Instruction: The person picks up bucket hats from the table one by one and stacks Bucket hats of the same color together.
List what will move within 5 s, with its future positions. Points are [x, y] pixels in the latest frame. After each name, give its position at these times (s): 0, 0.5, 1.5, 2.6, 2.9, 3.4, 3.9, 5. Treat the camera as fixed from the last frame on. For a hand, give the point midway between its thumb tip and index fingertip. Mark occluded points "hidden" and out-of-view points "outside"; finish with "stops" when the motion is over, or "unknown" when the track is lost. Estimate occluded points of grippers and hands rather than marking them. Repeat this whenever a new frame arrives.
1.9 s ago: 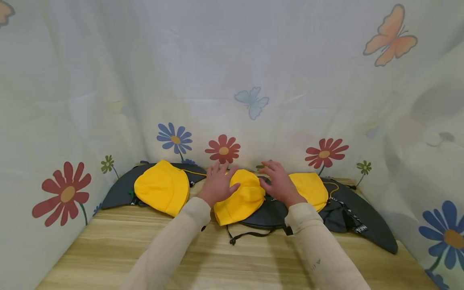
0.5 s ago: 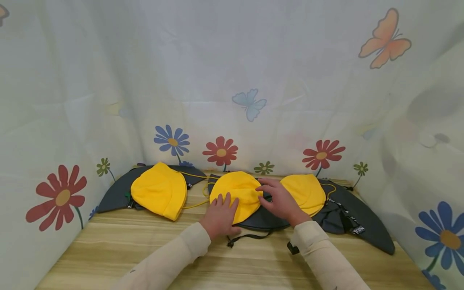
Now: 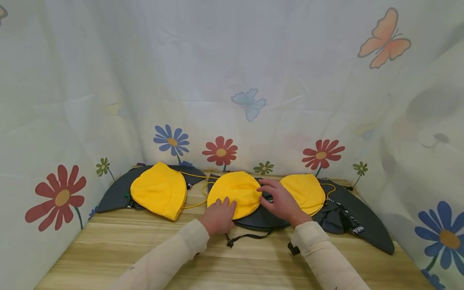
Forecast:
yellow bucket hat: [235, 193] [235, 188] [246, 174] [242, 163] [239, 158] [217, 150] [201, 166] [190, 239]
left hand: [238, 212] [228, 204] [223, 180] [214, 164] [206, 160] [183, 150] [169, 164] [164, 225]
right hand: [261, 193] [262, 192] [270, 172] [273, 171] [275, 167] [259, 161] [244, 176] [236, 231]

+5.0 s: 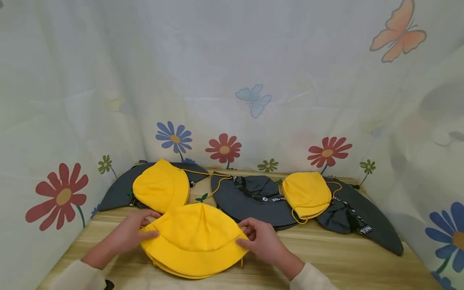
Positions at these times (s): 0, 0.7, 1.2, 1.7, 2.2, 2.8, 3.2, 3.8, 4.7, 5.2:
yellow bucket hat: [194, 240] [204, 241] stops
yellow bucket hat: [306, 193] [306, 193] [306, 193] [306, 193] [306, 193] [308, 189] [310, 190] [304, 175] [298, 162] [288, 150]
left hand: [167, 224] [184, 234] [204, 262] [210, 258] [223, 266] [224, 271] [225, 272] [227, 269] [232, 246] [234, 211]
right hand: [240, 231] [239, 239] [236, 255] [239, 243] [275, 197] [291, 196] [293, 197] [308, 183] [314, 166] [311, 157]

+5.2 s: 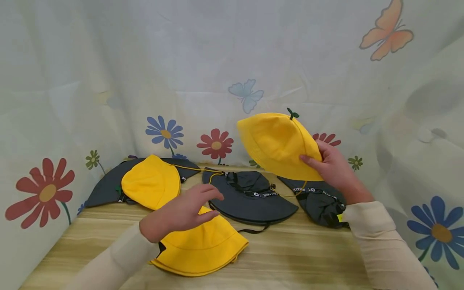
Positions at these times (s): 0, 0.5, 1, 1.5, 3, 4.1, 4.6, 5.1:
yellow bucket hat: [280, 145] [265, 155] [255, 172] [252, 160] [201, 169] [191, 226] [192, 233] [194, 236]
left hand: [225, 207] [226, 159] [231, 168] [222, 162] [177, 169] [172, 211] [172, 221] [178, 218]
right hand: [302, 154] [297, 162] [293, 176] [284, 158] [240, 180] [226, 215] [228, 228] [227, 223]

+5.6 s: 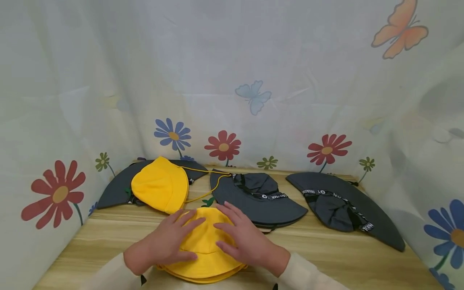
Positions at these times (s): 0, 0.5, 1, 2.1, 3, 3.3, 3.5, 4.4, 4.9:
yellow bucket hat: [160, 184] [160, 184] [160, 184] [160, 184] [160, 181] [162, 180] [163, 179] [195, 140] [222, 126]
left hand: [206, 233] [211, 241] [212, 237] [158, 197] [172, 187] [170, 187] [165, 189] [197, 142] [218, 131]
right hand: [220, 231] [214, 242] [215, 237] unknown

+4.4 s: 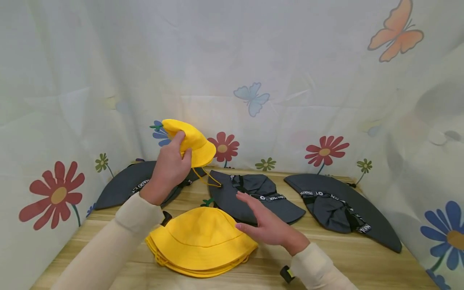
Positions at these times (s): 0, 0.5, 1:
yellow bucket hat: [190, 143] [217, 129] [242, 136]
left hand: [195, 143] [215, 133] [232, 139]
right hand: [239, 207] [247, 194] [274, 170]

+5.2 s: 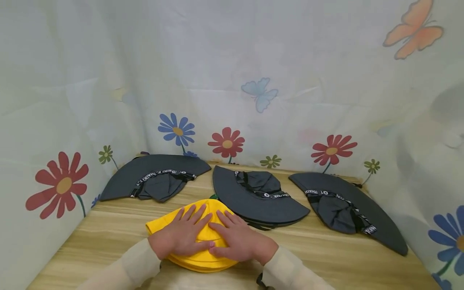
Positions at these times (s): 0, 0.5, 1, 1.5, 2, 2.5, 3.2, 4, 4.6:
yellow bucket hat: [202, 233] [194, 227] [186, 220] [187, 217] [194, 216] stops
dark grey bucket hat with lettered band: [258, 195] [258, 195] [258, 195] [258, 195] [258, 195] [258, 195] [261, 195] [265, 172] [271, 164]
right hand: [212, 232] [202, 228] [196, 220] [197, 217] [227, 199] [275, 191] [287, 198] [301, 182] [311, 172]

